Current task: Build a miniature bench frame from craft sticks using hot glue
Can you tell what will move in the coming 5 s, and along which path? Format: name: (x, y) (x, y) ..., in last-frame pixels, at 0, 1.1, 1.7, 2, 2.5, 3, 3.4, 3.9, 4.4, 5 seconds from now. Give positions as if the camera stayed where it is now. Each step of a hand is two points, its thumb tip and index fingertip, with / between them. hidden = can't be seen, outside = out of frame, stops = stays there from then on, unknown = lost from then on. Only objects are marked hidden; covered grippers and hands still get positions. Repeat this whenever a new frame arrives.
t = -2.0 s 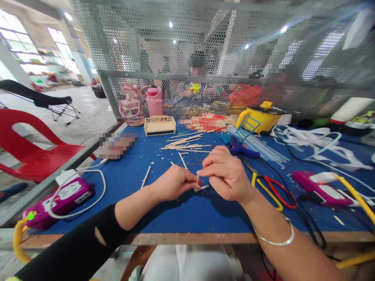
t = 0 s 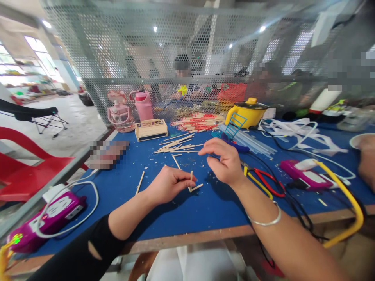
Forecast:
left hand: (195, 183)/(197, 184) (196, 183)/(194, 187) (196, 183)/(193, 187) (196, 183)/(193, 187) (196, 183)/(193, 186) (195, 186)/(196, 183) (194, 191)/(195, 175) (193, 185)/(192, 184) (196, 183)/(195, 185) (196, 184)/(195, 184)
right hand: (210, 157)/(199, 157) (201, 168)/(194, 175) (201, 169)/(194, 176) (200, 169)/(194, 176) (200, 169)/(194, 177) (204, 168)/(191, 165) (204, 166)/(191, 162) (202, 168)/(189, 168) (199, 167)/(189, 168) (199, 163)/(190, 162)

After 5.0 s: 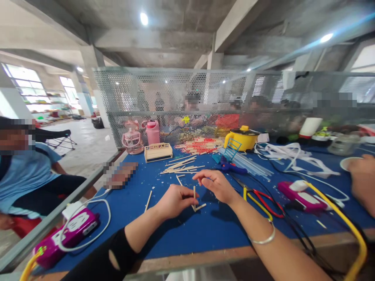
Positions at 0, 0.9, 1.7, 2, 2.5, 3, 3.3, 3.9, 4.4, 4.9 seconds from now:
left hand: (198, 200)/(198, 201) (190, 199)/(192, 196) (191, 202)/(190, 205) stops
right hand: (200, 180)/(193, 180) (193, 192)/(195, 193) (196, 200)/(194, 204) (195, 201)/(195, 205) (195, 203)/(194, 204) (196, 205)/(195, 207) stops

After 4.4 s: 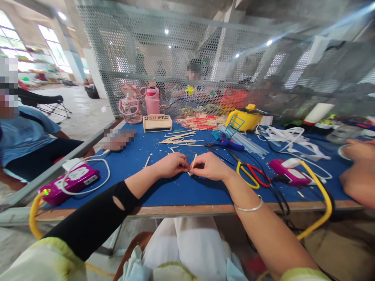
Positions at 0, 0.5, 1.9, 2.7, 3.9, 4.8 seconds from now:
left hand: (189, 171)/(188, 172) (189, 170)/(188, 172) (163, 137)/(163, 136) (175, 150)/(172, 150) (164, 149)/(171, 147) (170, 150)/(172, 150)

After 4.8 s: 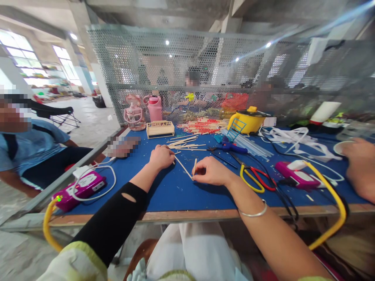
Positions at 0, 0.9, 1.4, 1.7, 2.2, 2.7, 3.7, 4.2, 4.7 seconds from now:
left hand: (172, 155)/(175, 155) (192, 174)/(190, 165) (196, 173)/(195, 173) stops
right hand: (194, 178)/(195, 179) (212, 154)/(204, 153) (204, 162)/(196, 157) (202, 160)/(193, 160) (202, 161)/(193, 162) (202, 161)/(194, 162) (201, 160)/(192, 160) (201, 160)/(192, 161) (208, 137)/(203, 135)

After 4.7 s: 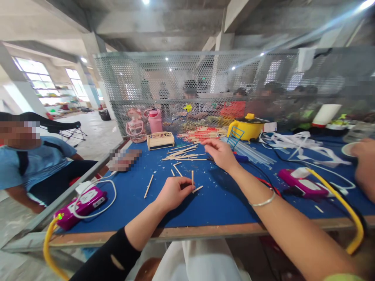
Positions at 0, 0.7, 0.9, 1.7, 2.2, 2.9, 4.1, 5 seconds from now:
short wooden stick piece: (173, 173) (171, 172) (171, 172) (198, 167) (194, 170) (197, 167) (201, 181) (192, 193)
left hand: (194, 186)/(195, 186) (194, 186)/(196, 186) (194, 185)/(195, 186) (191, 174)/(190, 168) (191, 173)/(190, 167) (191, 172)/(190, 169) (191, 177)/(188, 164) (190, 179)/(185, 161)
right hand: (205, 148)/(200, 146) (175, 172)/(172, 174) (174, 172)/(173, 174) (201, 168)/(197, 168) (197, 169)/(194, 169) (199, 167)/(200, 162) (205, 183)/(197, 180) (197, 191)/(196, 193)

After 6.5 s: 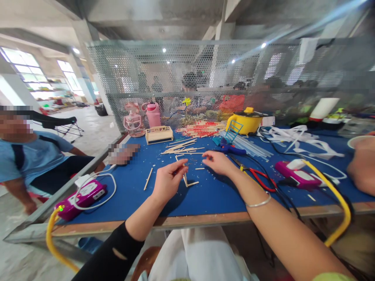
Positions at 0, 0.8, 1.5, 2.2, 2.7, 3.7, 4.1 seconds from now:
blue hot glue gun: (229, 148) (224, 148) (218, 147) (214, 156) stops
left hand: (187, 168)/(187, 161) (188, 171)/(189, 161) (189, 171)/(187, 169) stops

